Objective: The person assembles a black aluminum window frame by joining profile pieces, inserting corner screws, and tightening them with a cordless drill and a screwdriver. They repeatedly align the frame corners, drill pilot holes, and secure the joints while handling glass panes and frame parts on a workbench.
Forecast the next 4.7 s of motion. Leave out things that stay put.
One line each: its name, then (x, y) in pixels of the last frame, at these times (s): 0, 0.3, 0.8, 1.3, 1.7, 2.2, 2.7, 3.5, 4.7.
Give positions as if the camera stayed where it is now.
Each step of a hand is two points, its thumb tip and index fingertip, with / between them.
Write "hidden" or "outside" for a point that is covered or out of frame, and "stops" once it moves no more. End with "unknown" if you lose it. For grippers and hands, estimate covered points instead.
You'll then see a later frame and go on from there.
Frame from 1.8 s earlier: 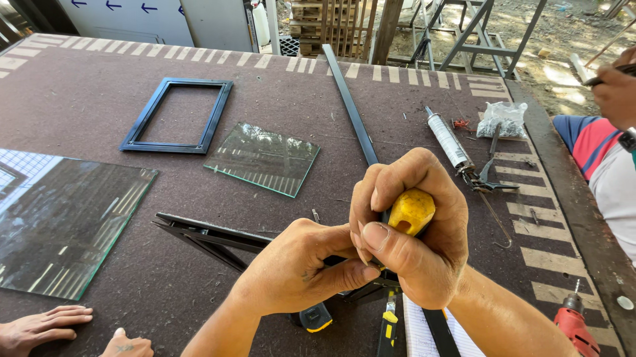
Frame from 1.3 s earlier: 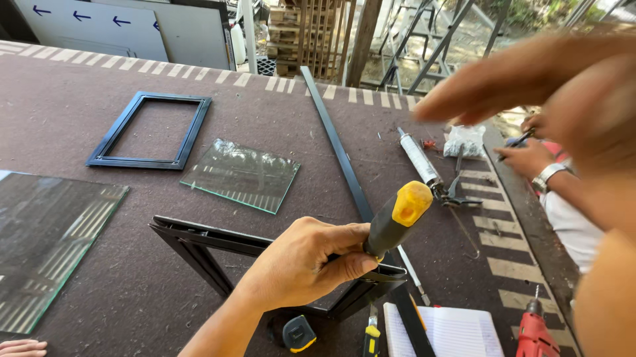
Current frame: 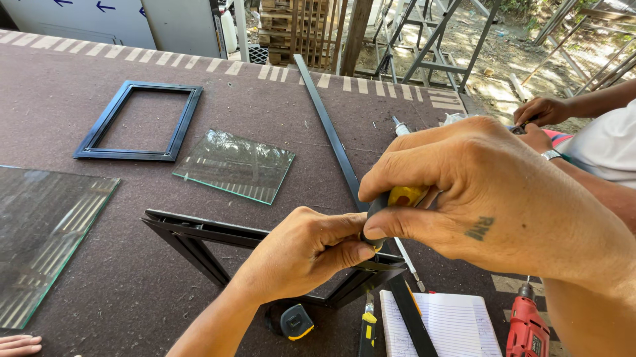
black aluminum window frame: (270, 260) (270, 259) (271, 257) (270, 261) (268, 267) (258, 278) (280, 307) (290, 299) (278, 301)
yellow and gray screwdriver: (386, 210) (384, 212) (384, 207) (391, 217) (376, 239) (527, 318) outside outside (337, 356)
left hand: (374, 253)/(378, 231) (374, 255)/(380, 231) (370, 250)/(379, 223) (371, 257)/(386, 225) (364, 269)/(368, 250) (339, 315)/(343, 301) (291, 348)/(291, 342) (256, 348)/(248, 349) (290, 343)/(277, 337)
right hand: (376, 232)/(378, 203) (372, 233)/(377, 204) (373, 231)/(379, 203) (337, 145)/(333, 162) (313, 200)/(314, 196) (606, 311)/(595, 305) (316, 347)/(320, 311) (311, 353)/(319, 310) (307, 350)/(308, 319)

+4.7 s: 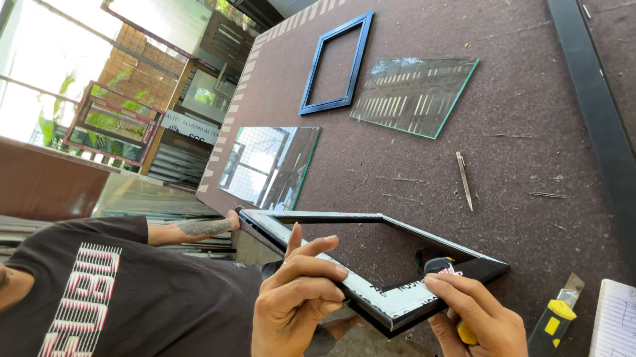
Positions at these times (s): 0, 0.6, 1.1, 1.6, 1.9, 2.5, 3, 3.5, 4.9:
black aluminum window frame: (378, 258) (373, 259) (371, 258) (382, 254) (390, 247) (393, 243) (379, 227) (437, 147) (459, 162)
yellow and gray screwdriver: (466, 332) (455, 331) (453, 330) (464, 316) (479, 304) (484, 305) (500, 290) (545, 245) (522, 227)
yellow and black utility knife: (555, 319) (555, 319) (555, 319) (555, 319) (555, 319) (555, 319) (555, 319) (555, 319) (590, 334)
small dark rubber gasket strip: hidden hidden hidden (309, 292) (310, 271) (314, 279) (349, 264) (380, 262) (475, 298)
left hand: (343, 304)/(340, 293) (342, 307)/(337, 298) (344, 305)/(336, 298) (312, 298)/(310, 292) (305, 278)/(304, 273) (315, 281)/(313, 277) (346, 267)/(343, 267) (375, 262)/(376, 251) (467, 288)/(480, 283)
right hand: (432, 310)/(432, 281) (424, 314)/(425, 281) (419, 312)/(422, 279) (436, 296)/(436, 268) (445, 285)/(449, 258) (450, 283)/(454, 255) (464, 264)/(471, 246) (511, 151)/(520, 149) (593, 348)/outside

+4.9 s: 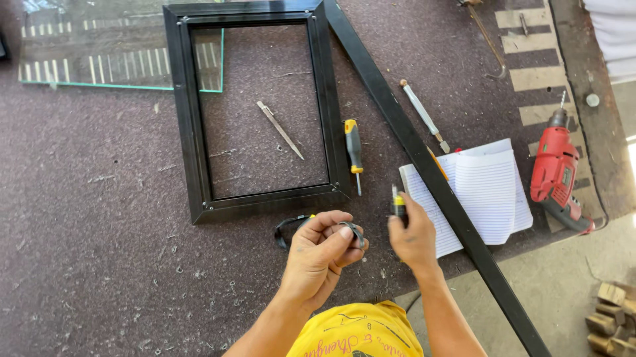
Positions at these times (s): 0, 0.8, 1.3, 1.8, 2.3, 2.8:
yellow and black utility knife: (399, 208) (387, 274) (387, 275) (386, 273) (397, 276) (397, 274)
small dark rubber gasket strip: (354, 234) (367, 245) (370, 246) (372, 247) (377, 252) (380, 247)
left hand: (345, 230)/(347, 219) (358, 244)/(363, 225) (360, 246)/(366, 227) (365, 248)/(368, 228) (369, 253)/(373, 230) (374, 256)/(371, 229)
right hand: (395, 216)/(403, 190) (397, 269)/(384, 245) (396, 270)/(385, 246) (394, 269)/(386, 242) (407, 272)/(395, 245) (405, 270)/(396, 245)

